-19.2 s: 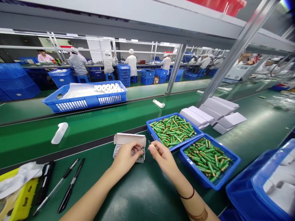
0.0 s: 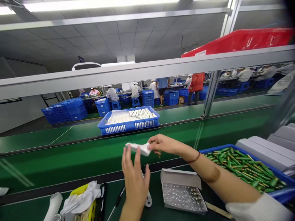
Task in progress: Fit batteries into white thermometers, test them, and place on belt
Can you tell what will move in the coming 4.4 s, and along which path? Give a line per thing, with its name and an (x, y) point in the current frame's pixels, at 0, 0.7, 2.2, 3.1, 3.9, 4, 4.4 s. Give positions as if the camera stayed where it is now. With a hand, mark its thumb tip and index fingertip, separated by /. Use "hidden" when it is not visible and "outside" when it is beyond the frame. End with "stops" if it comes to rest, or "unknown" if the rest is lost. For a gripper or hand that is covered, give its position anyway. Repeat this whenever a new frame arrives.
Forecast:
white thermometer: (139, 149) (137, 169) (141, 162) (139, 162) (128, 148) (129, 150) (121, 153)
green battery: hidden (154, 179) (154, 169) hidden hidden hidden hidden
green battery: hidden (158, 171) (152, 170) hidden hidden hidden hidden
left hand: (143, 167)/(142, 151) (127, 149)/(134, 152) (132, 150)/(133, 148) (142, 161)/(144, 151) (137, 151)/(133, 148) (145, 153)/(141, 149) unknown
right hand: (145, 145)/(147, 149) (157, 182)/(158, 188) (151, 179)/(145, 163) (159, 170)/(149, 169) (208, 165)/(207, 165) (209, 167)/(211, 168) (205, 157)/(205, 155)

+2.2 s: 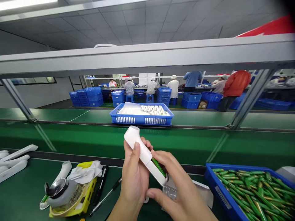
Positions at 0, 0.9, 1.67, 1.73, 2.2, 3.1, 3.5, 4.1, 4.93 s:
white thermometer: (145, 155) (147, 156) (137, 140) (139, 142) (131, 144) (100, 149) stops
white thermometer: (146, 199) (146, 199) (146, 199) (146, 199) (149, 194) (156, 178) (149, 174) (154, 176) (170, 160)
green battery: hidden hidden hidden hidden hidden (175, 190) (159, 188) (166, 192) hidden
green battery: hidden hidden hidden hidden hidden (201, 196) (176, 201) (197, 190) hidden
left hand: (139, 140)/(140, 138) (147, 153)/(151, 145) (143, 144)/(140, 140) (151, 148)/(148, 144) unknown
right hand: (154, 176)/(151, 157) (165, 169)/(153, 165) (226, 183)/(225, 182) (229, 187)/(232, 188) (226, 172)/(226, 170) (181, 186)/(178, 189) (162, 197)/(164, 204) (189, 181)/(188, 194) (183, 171)/(174, 162)

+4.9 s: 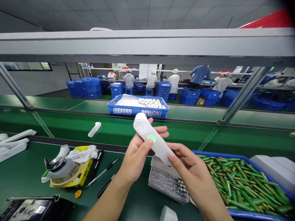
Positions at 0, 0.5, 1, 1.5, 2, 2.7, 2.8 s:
white thermometer: (153, 139) (151, 144) (137, 136) (132, 135) stops
white thermometer: (168, 215) (168, 215) (168, 215) outside (154, 159) (152, 155) (153, 156)
green battery: hidden hidden hidden hidden (213, 171) (162, 172) (167, 177)
green battery: hidden hidden hidden hidden (226, 192) (175, 174) (178, 166)
left hand: (151, 133)/(155, 120) (149, 138)/(149, 132) (139, 134)/(138, 134) outside (162, 141)/(169, 145) (147, 137)/(164, 154) (146, 136)/(163, 150)
right hand: (166, 151)/(160, 145) (167, 154)/(160, 154) (202, 168)/(202, 165) (209, 157)/(214, 159) (219, 167)/(222, 171) (166, 174)/(171, 178) (183, 164)/(182, 164)

